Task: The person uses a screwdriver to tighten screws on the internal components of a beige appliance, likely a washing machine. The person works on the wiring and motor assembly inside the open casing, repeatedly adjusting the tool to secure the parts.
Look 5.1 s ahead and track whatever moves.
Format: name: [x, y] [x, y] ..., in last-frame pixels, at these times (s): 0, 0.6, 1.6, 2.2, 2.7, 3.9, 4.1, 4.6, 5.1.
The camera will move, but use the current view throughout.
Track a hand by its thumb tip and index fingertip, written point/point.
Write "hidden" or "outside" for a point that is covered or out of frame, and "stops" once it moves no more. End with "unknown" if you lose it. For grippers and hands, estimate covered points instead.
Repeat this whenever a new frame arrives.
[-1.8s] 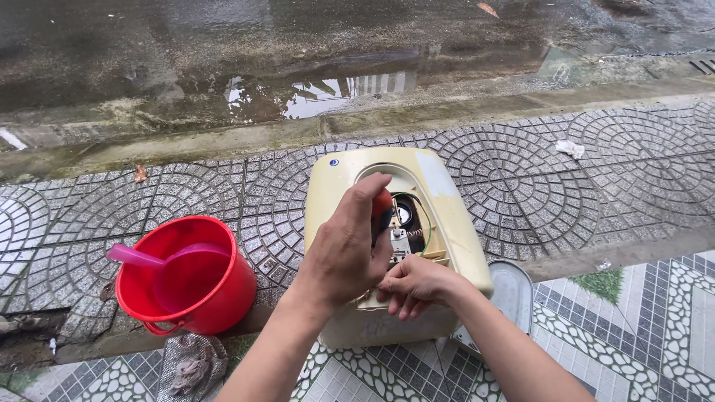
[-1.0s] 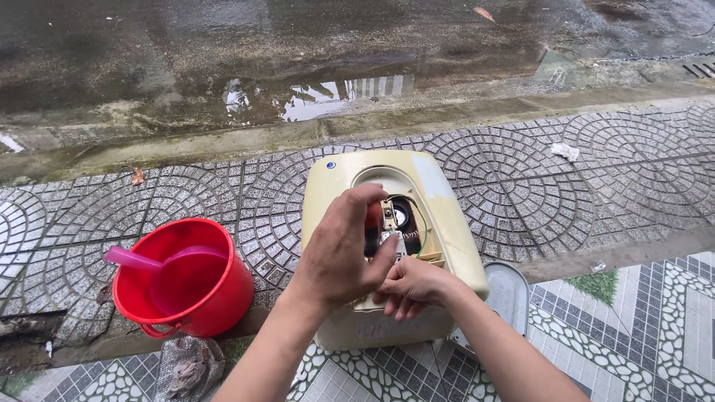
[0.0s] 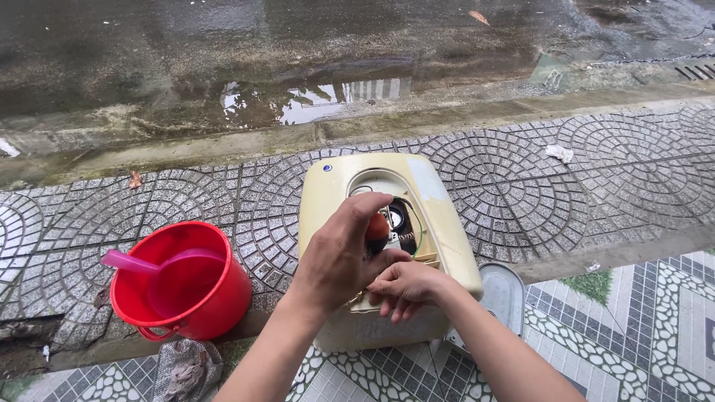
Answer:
orange and blue screwdriver: [377, 236] [367, 225] [366, 219] [367, 221] [351, 225] [366, 237] [346, 225] [335, 225] [332, 224]
left hand: [400, 252]/[387, 200] [380, 241]/[377, 196] [368, 238]/[373, 180] [367, 236]/[375, 179] [360, 232]/[360, 181] [381, 238]/[376, 198] [364, 222]/[344, 184] [353, 218]/[328, 182] [350, 216]/[325, 183]
right hand: [367, 287]/[370, 302] [368, 287]/[373, 302] [370, 290]/[375, 304] [371, 289]/[374, 304] [374, 308]/[374, 306] [378, 295]/[384, 291] [378, 289]/[381, 280] [372, 283]/[380, 275] [374, 284]/[376, 272]

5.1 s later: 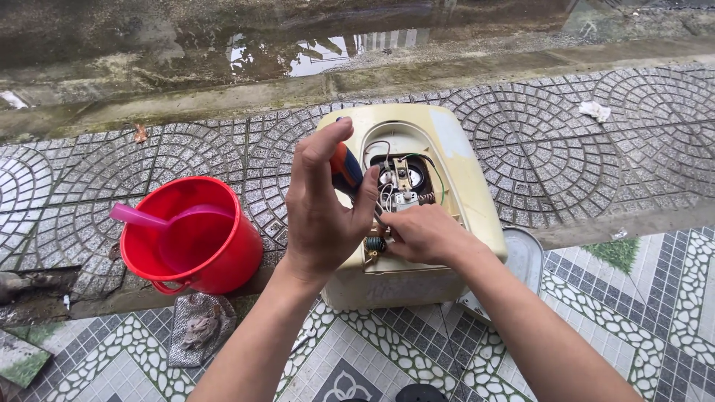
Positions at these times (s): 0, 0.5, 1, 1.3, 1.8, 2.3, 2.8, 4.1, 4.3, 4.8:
orange and blue screwdriver: [351, 176] [365, 181] [374, 182] [375, 184] [387, 186] [394, 175] [398, 171] [452, 173] [443, 171] [451, 174]
left hand: [372, 168]/[344, 126] [382, 174]/[368, 130] [389, 176]/[383, 137] [390, 177]/[385, 139] [402, 182]/[409, 143] [413, 184]/[425, 146] [419, 187]/[435, 150] [443, 193]/[478, 143] [454, 199]/[466, 143] [437, 195]/[483, 142]
right hand: [391, 246]/[393, 233] [390, 254]/[389, 237] [384, 249]/[382, 244] [382, 254]/[381, 239] [381, 256]/[382, 242] [388, 256]/[388, 246] [388, 254]/[393, 249] [393, 251]/[391, 256] stops

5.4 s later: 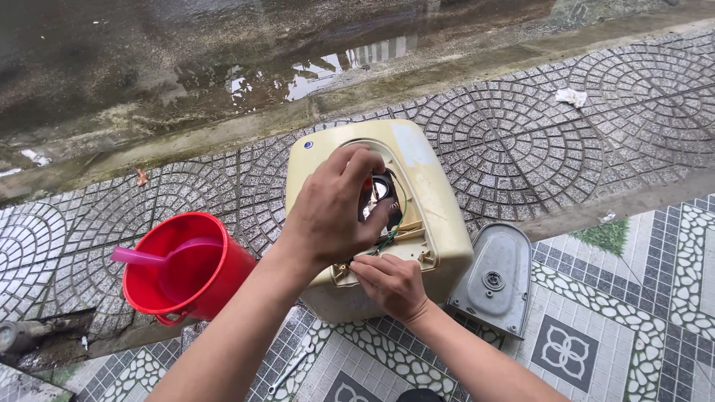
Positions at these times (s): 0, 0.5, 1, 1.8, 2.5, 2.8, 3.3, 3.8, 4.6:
left hand: [389, 205]/[384, 167] [372, 202]/[385, 171] [373, 202]/[378, 173] [372, 202]/[378, 169] [374, 205]/[369, 176] [377, 202]/[368, 181] [381, 196]/[358, 170] [365, 219]/[351, 197] [385, 230]/[363, 179]
right hand: [356, 266]/[352, 266] [357, 266]/[352, 268] [356, 268]/[355, 270] [353, 269]/[358, 273] stops

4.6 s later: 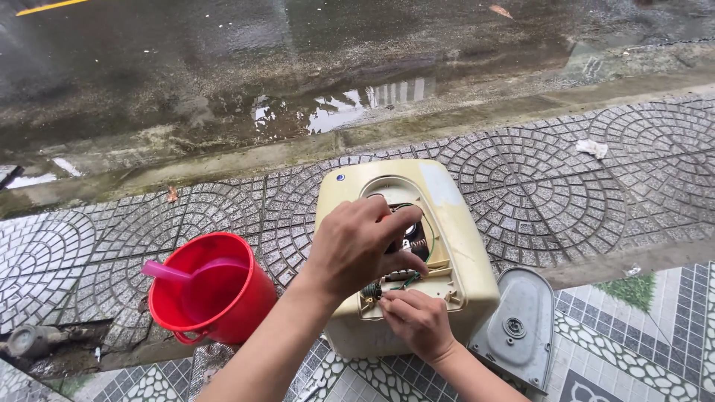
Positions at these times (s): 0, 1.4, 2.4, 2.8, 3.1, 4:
orange and blue screwdriver: hidden [392, 237] [367, 302] [375, 307] [368, 307] [365, 316]
small dark screw: hidden hidden [511, 227] [511, 337] hidden hidden
left hand: [428, 268]/[411, 218] [430, 246]/[397, 220] [346, 244]/[350, 255] [355, 249]/[358, 261] [355, 249]/[360, 263] [349, 255]/[353, 269]
right hand: [382, 300]/[390, 311] [383, 301]/[388, 295] [513, 236]/[514, 225] [518, 331]/[517, 337] [546, 269]/[528, 278] [395, 278]/[391, 241]

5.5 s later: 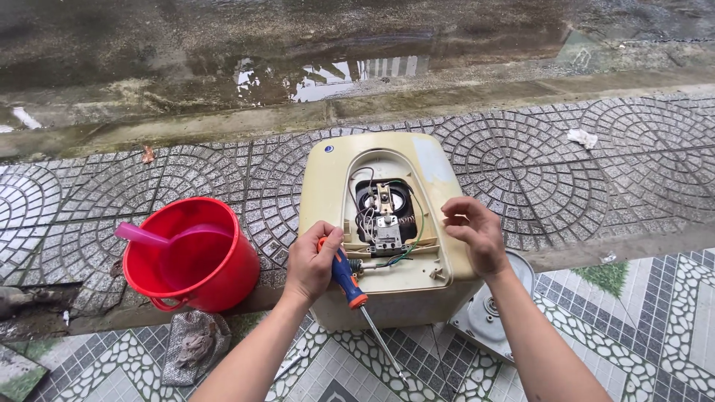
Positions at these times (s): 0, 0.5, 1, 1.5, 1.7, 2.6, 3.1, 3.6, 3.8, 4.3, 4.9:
orange and blue screwdriver: [352, 293] [348, 294] [349, 291] [350, 293] [348, 293] [352, 295] [350, 293] [351, 294] [352, 296] [364, 298] [333, 213]
left hand: [341, 230]/[343, 246] [337, 229]/[340, 243] [336, 228]/[341, 242] [337, 228]/[340, 243] [336, 229]/[340, 243] [337, 231]/[341, 246] [333, 230]/[337, 245] [335, 230]/[337, 245] [336, 231]/[340, 246] [352, 231]/[353, 246] [300, 161]/[297, 174]
right hand: [442, 230]/[442, 214] [370, 264]/[378, 262] [363, 268]/[369, 256] [366, 261]/[380, 262] [374, 260]/[385, 253] [406, 193]/[403, 181] [383, 190]/[376, 185] [381, 235]/[383, 224] [382, 257]/[385, 255] [403, 251]/[402, 244] [402, 252]/[407, 259]

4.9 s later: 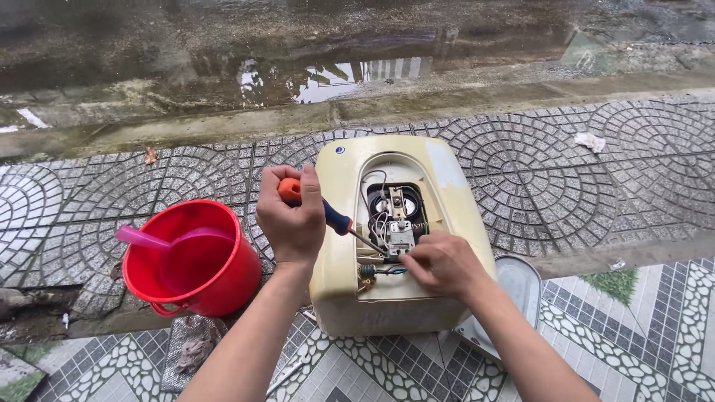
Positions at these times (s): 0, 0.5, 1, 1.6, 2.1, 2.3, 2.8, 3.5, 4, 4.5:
orange and blue screwdriver: [338, 222] [361, 205] [413, 200] [388, 191] [342, 199] [334, 224] [340, 228] [399, 121] [392, 128] [390, 131]
left hand: [305, 168]/[302, 182] [382, 181]/[365, 187] [426, 221]/[429, 154] [399, 205]/[385, 158] [342, 189]/[336, 189] [322, 203]/[331, 212] [325, 207]/[334, 210] [418, 127]/[396, 116] [408, 136]/[389, 123] [408, 137]/[388, 124]
right hand: [408, 262]/[414, 268] [384, 252]/[383, 248] [386, 249]/[390, 247] [385, 243]/[390, 241] [385, 242]/[385, 235] [398, 193]/[396, 187] [393, 189]/[392, 187] [395, 186]/[397, 187] [393, 189]/[393, 188] [390, 188]/[394, 191]

